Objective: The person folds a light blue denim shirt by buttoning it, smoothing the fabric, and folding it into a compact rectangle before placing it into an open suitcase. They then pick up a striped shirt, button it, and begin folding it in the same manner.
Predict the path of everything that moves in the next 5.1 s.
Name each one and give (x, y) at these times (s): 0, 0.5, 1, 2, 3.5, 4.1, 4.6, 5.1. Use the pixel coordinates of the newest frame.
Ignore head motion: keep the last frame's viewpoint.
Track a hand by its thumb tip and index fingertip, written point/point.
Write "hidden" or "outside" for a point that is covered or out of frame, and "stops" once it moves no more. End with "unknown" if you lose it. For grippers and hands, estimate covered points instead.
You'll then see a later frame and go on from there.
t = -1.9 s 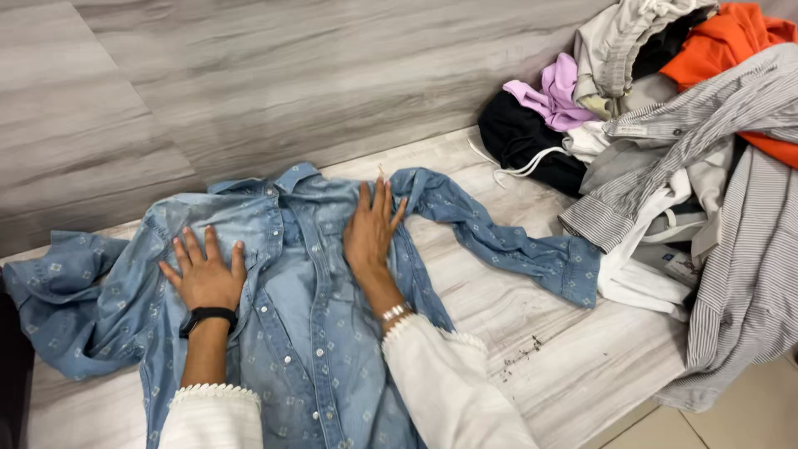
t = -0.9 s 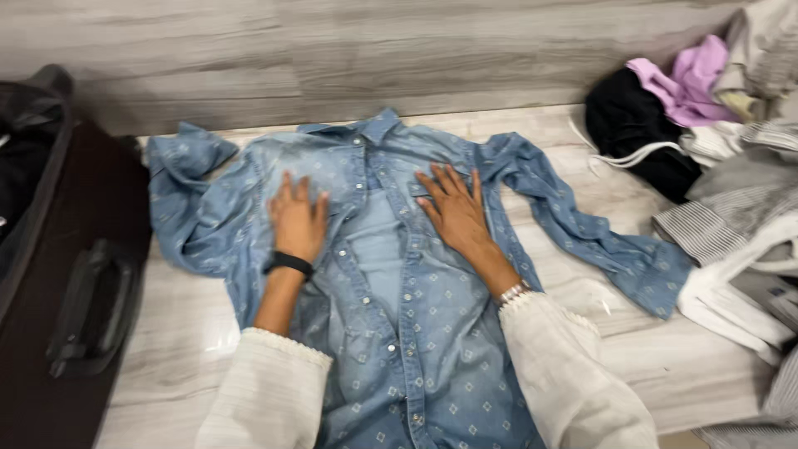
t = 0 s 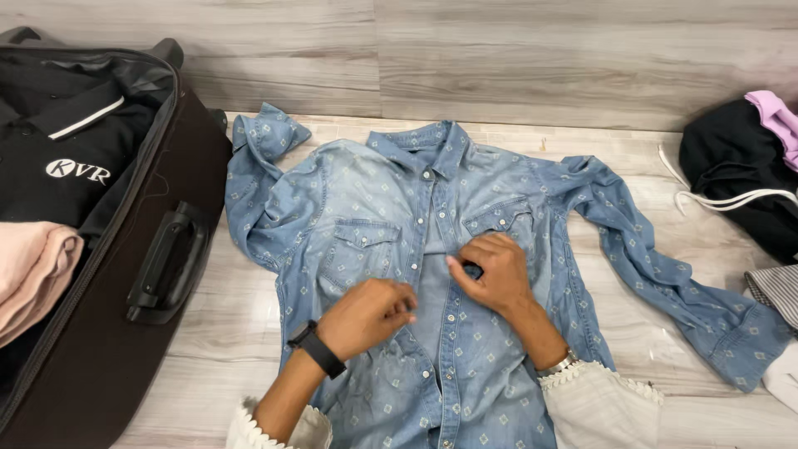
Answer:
light blue denim shirt: (434, 299) (441, 284) (435, 267) (439, 269) (423, 269) stops
left hand: (414, 310)/(411, 303) (434, 231)/(422, 219) (429, 224)/(429, 212) (437, 229)/(441, 217) (393, 248)/(387, 238) (408, 245)/(409, 239) (415, 252)/(415, 242) (425, 258)/(426, 244)
right hand: (453, 258)/(461, 257) (450, 221)/(458, 213) (445, 224)/(447, 212) (448, 224)/(447, 218) (432, 247)/(442, 233) (428, 248)/(432, 240) (427, 253)/(430, 245) (432, 253)/(433, 245)

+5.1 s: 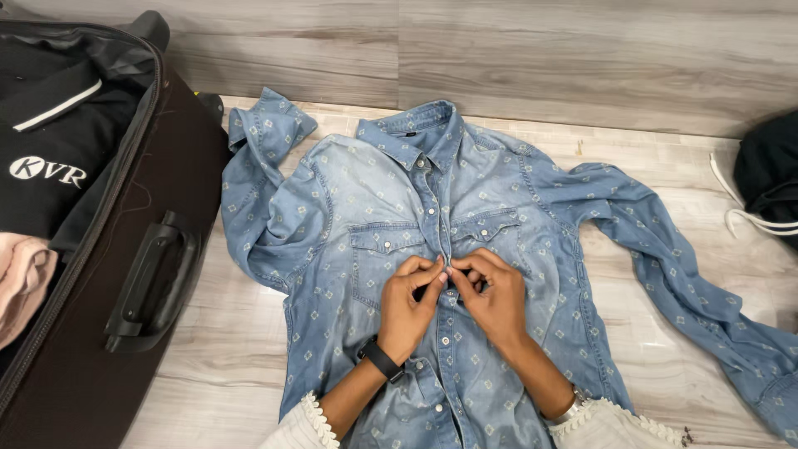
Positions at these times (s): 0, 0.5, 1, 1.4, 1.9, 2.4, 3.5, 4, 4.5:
light blue denim shirt: (444, 287) (446, 288) (449, 282) (464, 274) (499, 273) (499, 287) (507, 353) (491, 318) (487, 317)
left hand: (444, 275)/(446, 259) (394, 242)/(402, 235) (399, 229)/(385, 187) (433, 215)/(425, 174) (463, 219)/(463, 178) (441, 328)/(445, 299) (488, 336)/(485, 313) (483, 307)/(474, 269) (485, 314)/(472, 293)
right hand: (452, 270)/(453, 261) (494, 238)/(501, 239) (480, 248)/(499, 212) (518, 236)/(538, 201) (486, 351)/(491, 314) (477, 349)/(485, 334) (526, 338)/(521, 318) (492, 300)/(509, 278) (493, 302)/(510, 283)

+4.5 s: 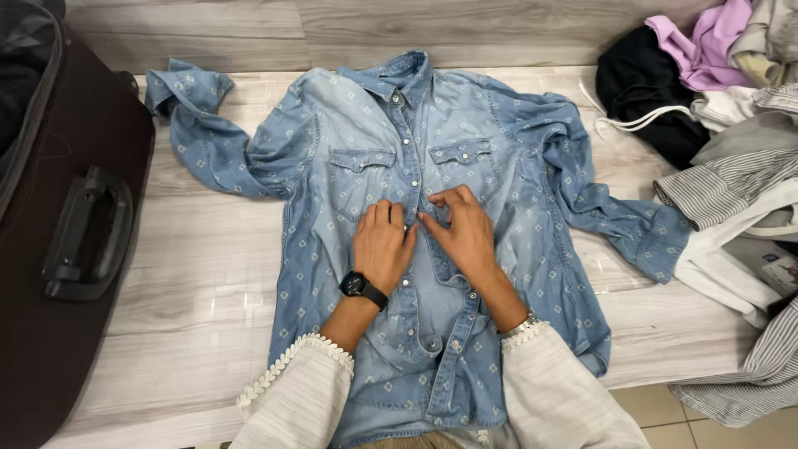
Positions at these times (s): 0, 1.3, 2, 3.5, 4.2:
light blue denim shirt: (418, 231) (411, 210) (412, 212) (415, 215) (402, 217)
left hand: (415, 228)/(401, 212) (404, 224)/(406, 214) (408, 237)/(406, 215) (411, 237)/(411, 217) (330, 226)/(308, 184)
right hand: (420, 216)/(433, 198) (418, 221)/(423, 204) (416, 224)/(424, 208) (419, 223)/(428, 217) (490, 227)/(500, 192)

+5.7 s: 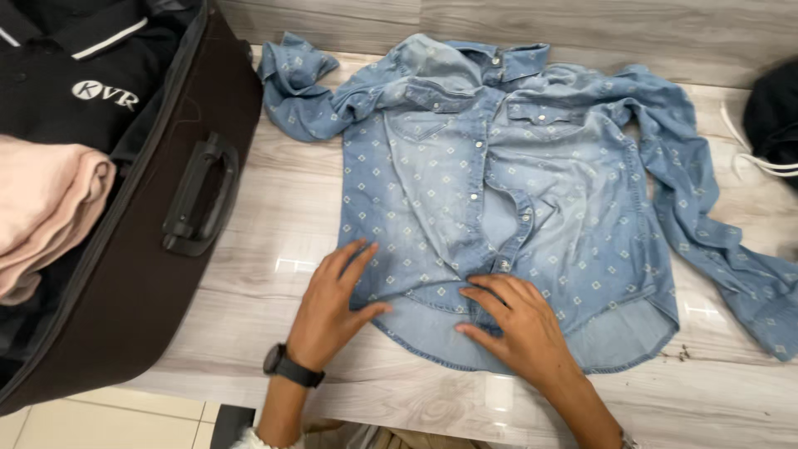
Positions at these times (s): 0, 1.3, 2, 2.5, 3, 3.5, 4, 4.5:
light blue denim shirt: (493, 193) (488, 212) (487, 214) (500, 216) (499, 227) (476, 253) (481, 253) (479, 246)
left hand: (389, 306)/(374, 243) (482, 353)/(476, 299) (483, 377)/(500, 351) (476, 361)/(510, 352) (477, 377)/(495, 369) (441, 418)/(446, 416) (472, 308)/(461, 278) (469, 313)/(454, 290)
right hand: (466, 325)/(469, 295) (508, 351)/(508, 337) (630, 336)/(634, 300) (741, 331)/(739, 322) (627, 324)/(627, 306) (490, 376)/(486, 363) (479, 314)/(499, 282) (483, 308)/(497, 297)

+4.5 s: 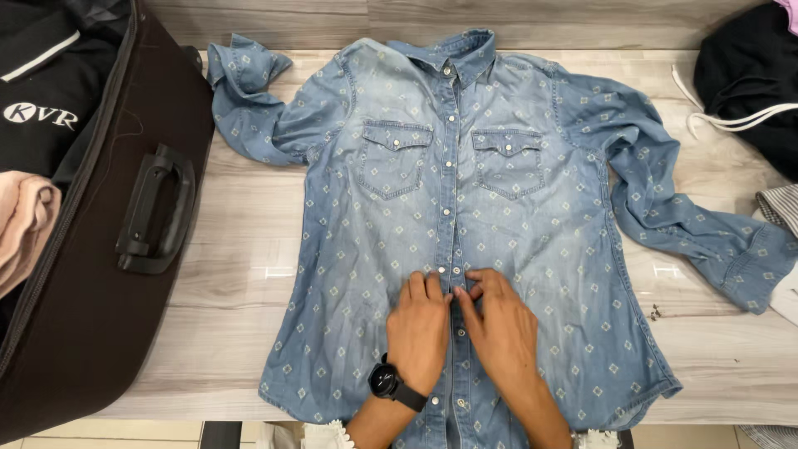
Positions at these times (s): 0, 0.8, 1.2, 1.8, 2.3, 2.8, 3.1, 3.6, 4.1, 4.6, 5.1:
left hand: (449, 300)/(431, 278) (442, 284)/(442, 265) (445, 288)/(443, 265) (442, 288)/(444, 266) (444, 288)/(446, 267) (447, 290)/(450, 268) (449, 289)/(452, 268) (449, 288)/(452, 269) (412, 326)/(400, 275) (406, 285)/(390, 240) (428, 307)/(403, 270)
right hand: (461, 293)/(474, 279) (465, 286)/(465, 269) (456, 289)/(467, 272) (460, 281)/(467, 275) (463, 282)/(464, 270) (467, 278)/(474, 269) (464, 279)/(480, 289) (464, 283)/(485, 299) (513, 322)/(523, 284) (507, 302)/(520, 257) (491, 317)/(503, 298)

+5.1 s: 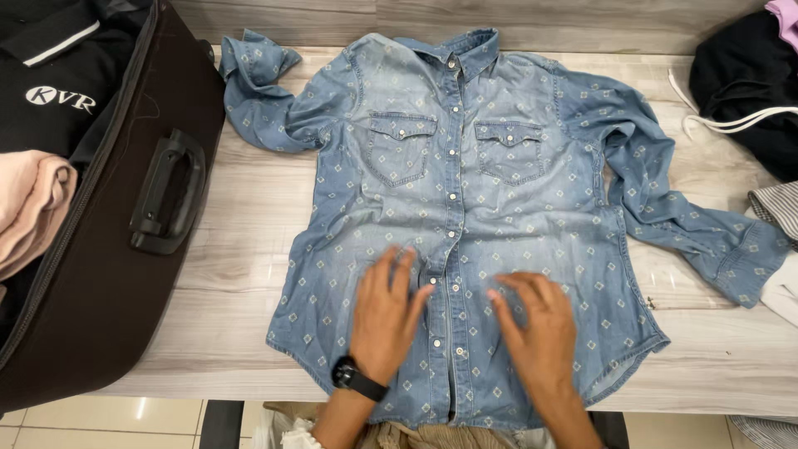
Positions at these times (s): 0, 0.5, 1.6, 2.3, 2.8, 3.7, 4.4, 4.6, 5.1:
left hand: (430, 287)/(406, 252) (444, 304)/(426, 283) (440, 302)/(445, 286) (447, 306)/(452, 290) (448, 307)/(455, 291) (434, 292)/(434, 251) (453, 330)/(437, 322) (449, 329)/(438, 322) (452, 326)/(449, 319)
right hand: (491, 298)/(503, 279) (462, 305)/(473, 296) (464, 306)/(474, 296) (465, 301)/(472, 289) (466, 305)/(468, 296) (488, 290)/(492, 247) (466, 336)/(475, 326) stops

